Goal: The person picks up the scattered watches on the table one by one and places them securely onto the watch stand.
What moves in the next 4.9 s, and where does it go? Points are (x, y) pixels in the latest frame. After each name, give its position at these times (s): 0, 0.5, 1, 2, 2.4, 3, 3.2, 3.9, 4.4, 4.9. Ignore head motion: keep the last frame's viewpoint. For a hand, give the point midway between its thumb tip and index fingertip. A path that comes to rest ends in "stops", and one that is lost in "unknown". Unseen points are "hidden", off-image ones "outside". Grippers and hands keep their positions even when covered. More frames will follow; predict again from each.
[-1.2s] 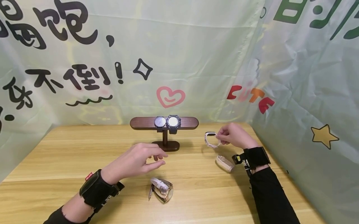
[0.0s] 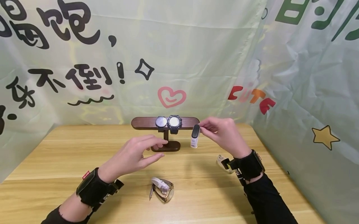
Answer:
white fitness band with black screen: (195, 134) (182, 141) (174, 146) (169, 147) (168, 143) (163, 142) (154, 136) (124, 124) (131, 123) (139, 123)
left hand: (168, 151) (172, 151) (174, 153) (164, 144) (168, 146) (166, 144) (157, 138) (128, 125) (135, 125) (143, 125)
right hand: (203, 130) (191, 136) (184, 141) (180, 156) (176, 157) (174, 153) (184, 141) (198, 123) stops

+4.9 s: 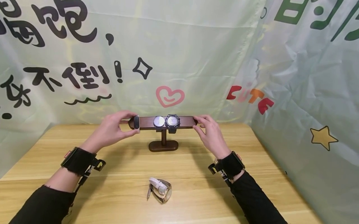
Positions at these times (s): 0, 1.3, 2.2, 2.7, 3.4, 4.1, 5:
white fitness band with black screen: (136, 123) (150, 123) stops
left hand: (140, 125) (154, 125) (154, 124) (154, 133) (166, 179) (160, 188) (158, 177)
right hand: (196, 122) (197, 121) (196, 122) (196, 125) (186, 137) (177, 153) (177, 154)

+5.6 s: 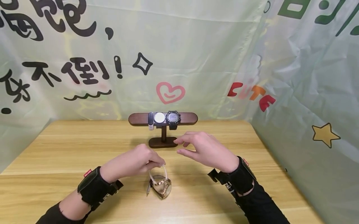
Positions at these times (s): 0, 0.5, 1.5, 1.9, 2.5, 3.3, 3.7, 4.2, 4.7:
rose-gold watch with white strap: (159, 175) (161, 169) (160, 146) (159, 142) (161, 144) (163, 144) (164, 144) (171, 137) (179, 130)
left hand: (163, 168) (166, 161) (159, 138) (159, 136) (162, 138) (166, 142) (166, 141) (159, 133) (141, 121)
right hand: (178, 149) (178, 148) (168, 148) (164, 146) (162, 146) (163, 147) (164, 146) (170, 140) (179, 132)

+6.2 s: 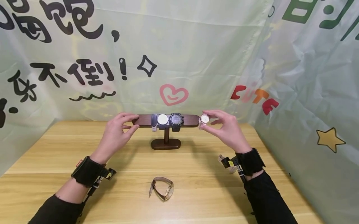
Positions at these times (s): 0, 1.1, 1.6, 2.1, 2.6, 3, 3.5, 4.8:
rose-gold watch with white strap: (204, 119) (201, 119) (197, 120) (191, 120) (188, 120) stops
left hand: (140, 121) (140, 122) (140, 122) (141, 122) (140, 122) (141, 122) (140, 122) (153, 129)
right hand: (204, 121) (201, 121) (198, 121) (192, 121) (189, 121) (189, 121) (190, 123) (224, 156)

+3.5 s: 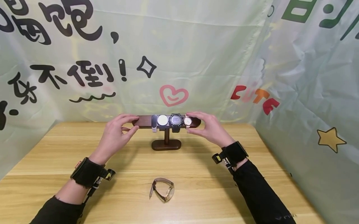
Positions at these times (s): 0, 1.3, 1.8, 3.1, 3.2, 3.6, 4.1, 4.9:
cream-colored watch: (226, 164) (226, 164) (226, 164) (219, 161) (219, 161) (217, 160) (213, 158) (191, 155)
left hand: (140, 123) (153, 130) (159, 137) (165, 145) (165, 145) (165, 146) (167, 146) (171, 150)
right hand: (190, 123) (224, 156) (229, 166) (226, 166) (225, 166) (223, 164) (220, 161) (197, 155)

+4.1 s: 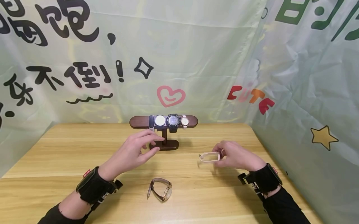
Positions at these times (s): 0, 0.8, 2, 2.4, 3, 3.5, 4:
cream-colored watch: (210, 157) (188, 155) (165, 142) (163, 140) (162, 136) (159, 136) (158, 137)
left hand: (164, 146) (168, 150) (165, 146) (165, 145) (163, 141) (161, 140) (162, 139)
right hand: (217, 160) (194, 154) (170, 147) (168, 146) (167, 143) stops

